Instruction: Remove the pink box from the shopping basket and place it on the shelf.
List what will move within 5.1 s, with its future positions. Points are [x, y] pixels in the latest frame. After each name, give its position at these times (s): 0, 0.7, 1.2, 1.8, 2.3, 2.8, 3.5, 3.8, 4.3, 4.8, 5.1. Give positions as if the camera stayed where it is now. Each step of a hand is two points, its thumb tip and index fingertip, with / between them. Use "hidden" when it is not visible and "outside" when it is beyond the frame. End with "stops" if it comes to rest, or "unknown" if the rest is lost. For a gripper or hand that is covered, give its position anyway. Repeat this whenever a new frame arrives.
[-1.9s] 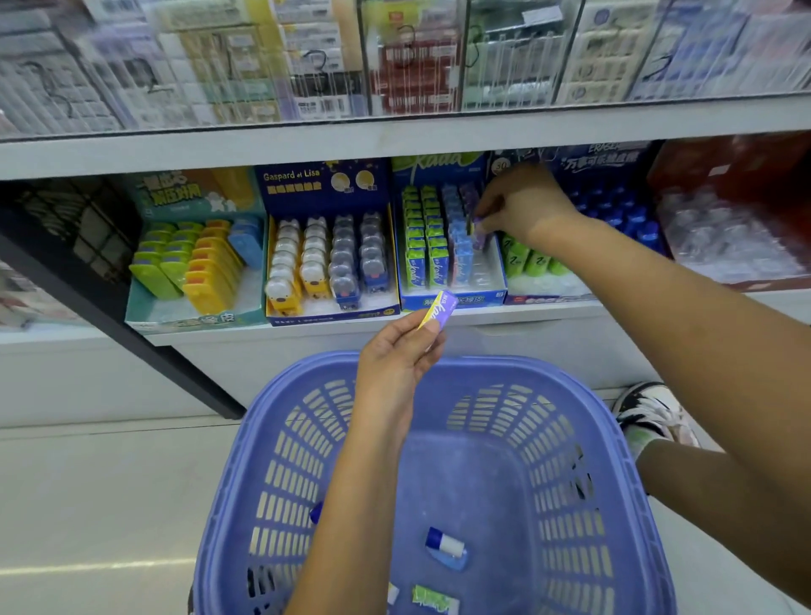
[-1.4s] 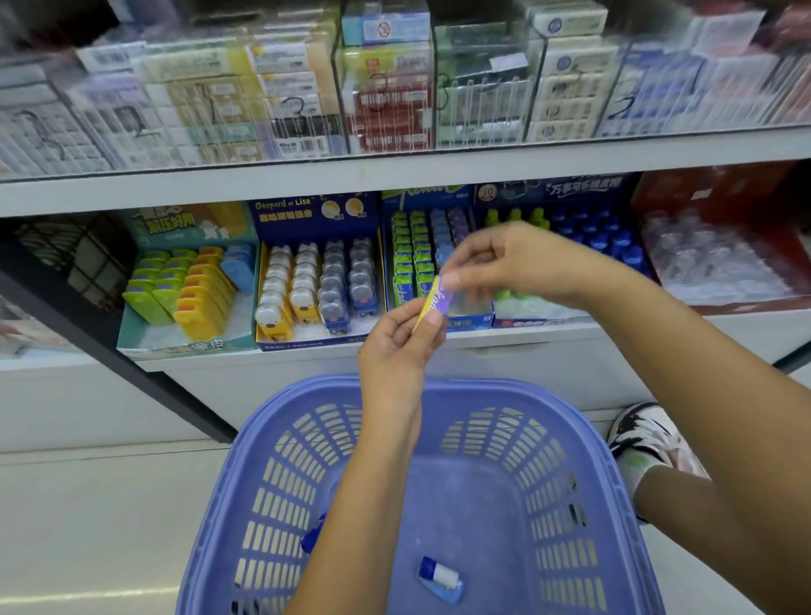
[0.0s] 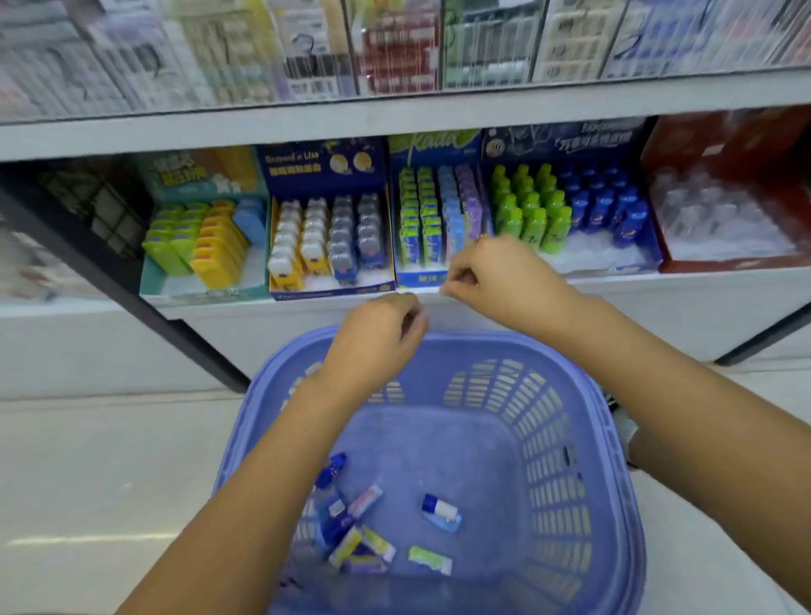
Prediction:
green and blue eraser box: [430, 559] [414, 555] [394, 496] [413, 297] [447, 227] [410, 245] [410, 252] stops
pink and blue eraser box: [365, 501] [370, 492] [375, 430] [366, 326] [379, 298] [370, 300] [435, 235] [455, 234] [455, 239] [454, 246] [456, 249]
left hand: [423, 313]/[417, 324] [363, 501]/[360, 481] [385, 442]/[376, 454] [397, 311]/[419, 322] [392, 276]/[413, 293] [371, 270]/[395, 289] [421, 252]/[430, 242] [440, 301]/[436, 256] [444, 302]/[438, 253] [443, 305]/[439, 256] [402, 324]/[407, 326]
right hand: [444, 280]/[450, 282] [428, 559]/[420, 546] [391, 498]/[394, 489] [427, 303]/[408, 284] [444, 229]/[466, 204] [411, 246]/[412, 230] [446, 230]/[442, 225] [472, 235]/[477, 225] [462, 238]/[463, 225] [460, 250]/[464, 240] [423, 298]/[426, 284]

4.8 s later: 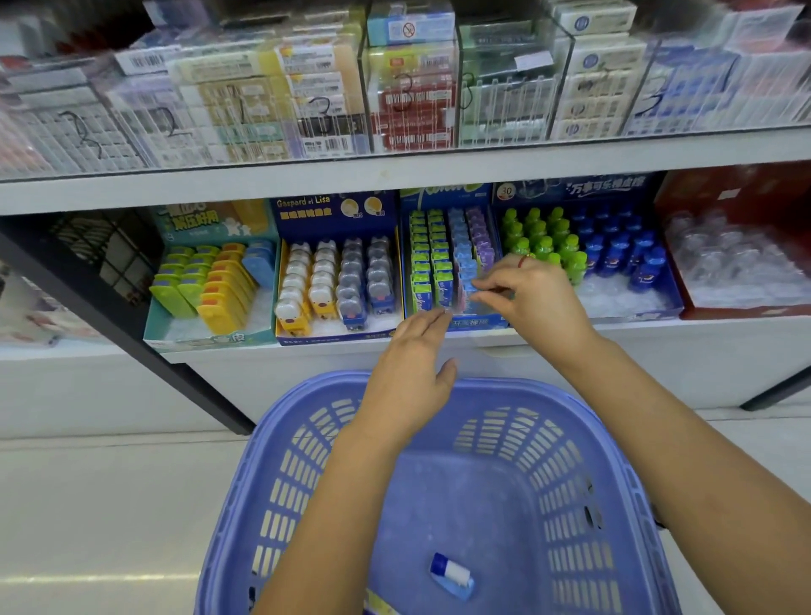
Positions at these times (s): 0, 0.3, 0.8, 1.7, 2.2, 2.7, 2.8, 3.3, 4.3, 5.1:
purple and yellow eraser box: [380, 605] [380, 605] [380, 605] [399, 490] [465, 331] [495, 252] [497, 248] [490, 268] hidden hidden
purple and yellow eraser box: [347, 614] [347, 614] [347, 614] [363, 469] [421, 354] [427, 358] [429, 355] [432, 345] [500, 261] [491, 283]
left hand: [455, 352]/[451, 301] [413, 373]/[417, 374] [339, 608]/[348, 589] [382, 456]/[381, 465] [458, 345]/[447, 362] [424, 333]/[447, 343] [427, 337]/[453, 339] [424, 335]/[461, 340] [462, 353]/[455, 299] [453, 361]/[453, 311]
right hand: [473, 296]/[477, 285] [435, 346]/[438, 331] [396, 612]/[394, 595] [413, 487]/[399, 478] [475, 321]/[479, 310] [504, 238]/[508, 227] [508, 236]/[512, 224] [495, 259]/[495, 253] [511, 246]/[514, 238] [497, 285]/[491, 261]

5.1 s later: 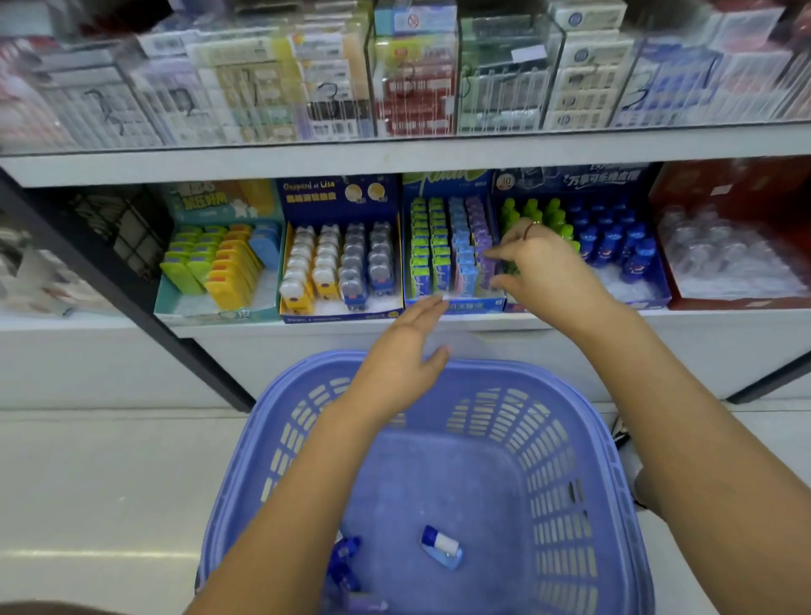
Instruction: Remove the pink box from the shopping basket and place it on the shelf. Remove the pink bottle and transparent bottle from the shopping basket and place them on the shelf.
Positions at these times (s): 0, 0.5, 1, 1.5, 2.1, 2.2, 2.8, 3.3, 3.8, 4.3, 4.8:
purple and yellow eraser box: [365, 602] [365, 602] [383, 600] [401, 468] [406, 356] [401, 333] [488, 276] stops
blue eraser with transparent cap: [324, 546] [324, 546] [343, 510] [362, 475] [359, 427] [366, 417] [406, 367] [413, 349] [456, 310] [506, 268] [381, 283]
left hand: [448, 342]/[449, 294] [328, 553]/[327, 534] [334, 510]/[332, 509] [373, 465]/[372, 472] [398, 367]/[406, 384] [397, 347]/[404, 362] [407, 344]/[415, 332] [414, 350]/[428, 328] [459, 315]/[458, 293] [422, 298]/[419, 260] [377, 346]/[371, 299]
right hand: [492, 271]/[488, 248] [387, 556]/[376, 549] [390, 606]/[395, 608] [391, 481]/[405, 467] [405, 373]/[392, 355] [407, 335]/[401, 317] [492, 271]/[490, 258] [491, 278]/[489, 263] [466, 300]/[448, 309] [514, 266]/[515, 235] [385, 283]/[370, 263]

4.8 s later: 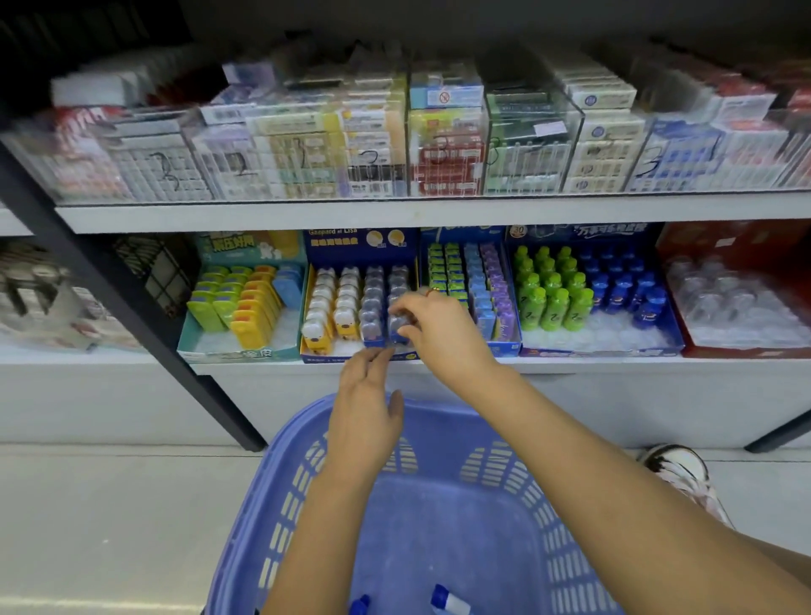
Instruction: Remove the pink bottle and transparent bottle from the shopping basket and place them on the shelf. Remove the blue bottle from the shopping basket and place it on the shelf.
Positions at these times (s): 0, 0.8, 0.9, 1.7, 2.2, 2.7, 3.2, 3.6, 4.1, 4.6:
blue bottle-shaped eraser: [343, 522] [343, 522] [343, 522] [356, 517] [365, 513] [420, 429] [501, 414] [514, 409] [540, 393] [580, 332]
blue bottle-shaped eraser: [360, 606] [360, 606] [360, 606] outside [403, 518] [461, 398] [627, 295] [631, 304] [622, 308] hidden
left hand: [395, 386]/[390, 340] [370, 393]/[369, 345] [371, 392]/[369, 345] [345, 513]/[343, 499] [379, 505]/[382, 510] [445, 410]/[451, 420] [506, 374]/[533, 396] [512, 389]/[550, 395] [550, 395]/[557, 378] [597, 344]/[588, 315]
right hand: [404, 325]/[390, 305] [414, 315]/[410, 321] [411, 313]/[406, 318] outside/[353, 609] [403, 517]/[394, 517] [460, 384]/[461, 389] [629, 294]/[635, 277] [631, 302]/[633, 287] [620, 311]/[628, 296] [605, 308]/[597, 308]

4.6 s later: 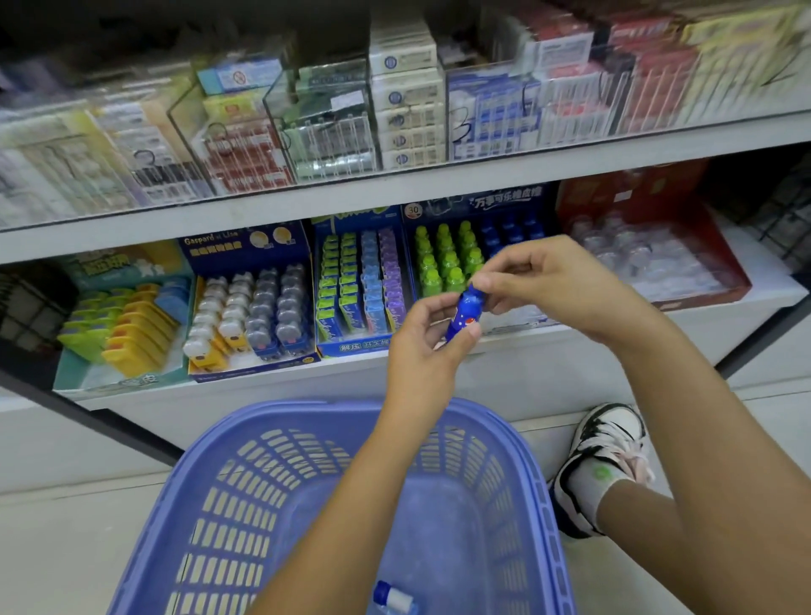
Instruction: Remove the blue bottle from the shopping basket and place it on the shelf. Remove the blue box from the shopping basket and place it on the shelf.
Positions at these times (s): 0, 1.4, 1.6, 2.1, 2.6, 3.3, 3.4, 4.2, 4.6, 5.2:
blue bottle-shaped eraser: [465, 313] [499, 278] [503, 284] stops
light blue flat eraser case: [399, 610] [399, 610] [399, 610] [400, 612] [401, 614] [272, 471] [232, 455] [95, 356] [154, 312] [160, 310]
light blue flat eraser case: outside outside outside outside [304, 598] [246, 449] [214, 428] [41, 356] [28, 366] [71, 396]
left hand: [477, 324]/[464, 296] [376, 397]/[385, 390] [296, 560]/[307, 533] [280, 605]/[282, 596] [314, 601]/[292, 603] [248, 449]/[270, 449] [214, 428]/[243, 424] [62, 355]/[81, 354] [41, 369]/[57, 377] [71, 389]/[78, 387]
right hand: [472, 287]/[468, 287] [474, 292]/[475, 268] [346, 491]/[343, 467] outside [383, 600]/[378, 559] [292, 471]/[284, 457] [250, 458]/[250, 446] [112, 356]/[114, 334] [156, 307]/[151, 283] [164, 309]/[162, 290]

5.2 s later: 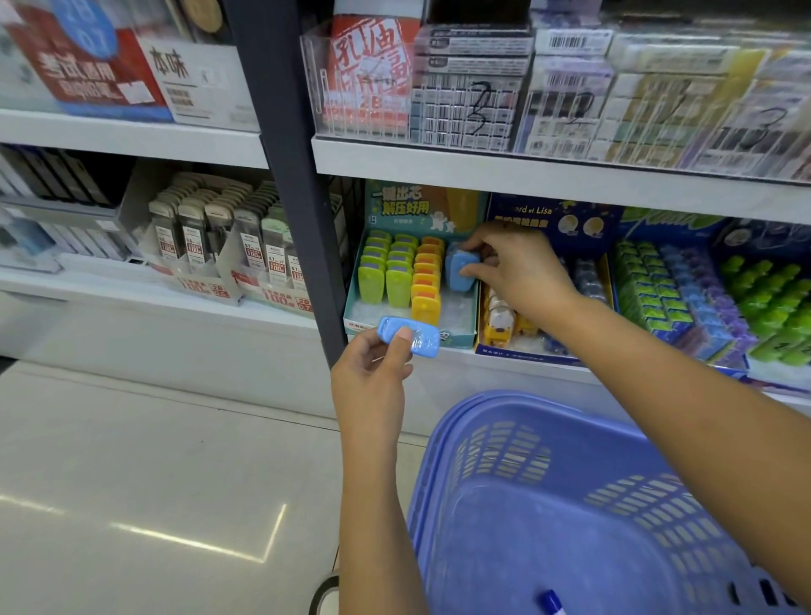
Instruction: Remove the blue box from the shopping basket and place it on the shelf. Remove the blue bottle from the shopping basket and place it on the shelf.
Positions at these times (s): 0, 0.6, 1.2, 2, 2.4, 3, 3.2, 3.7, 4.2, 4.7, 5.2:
light blue flat eraser case: [409, 336] [418, 330] [451, 296] stops
white eraser with blue base: [553, 605] [553, 605] [553, 605] [553, 605] [553, 605] [558, 610] [562, 614] [638, 487] outside outside outside
blue bottle-shaped eraser cap: outside outside outside outside outside outside outside [594, 550] [757, 507] outside outside
left hand: [403, 328]/[405, 327] [415, 333]/[412, 327] [454, 309]/[442, 285] [449, 336]/[430, 282] [509, 434]/[518, 438] outside outside [605, 559]/[601, 553] [758, 533]/[754, 503] outside outside
right hand: [463, 270]/[463, 250] [459, 270]/[459, 260] [455, 267]/[454, 282] [452, 280]/[463, 283] [528, 416]/[525, 412] [541, 594]/[547, 586] [551, 582]/[550, 573] [667, 485]/[650, 474] outside outside outside

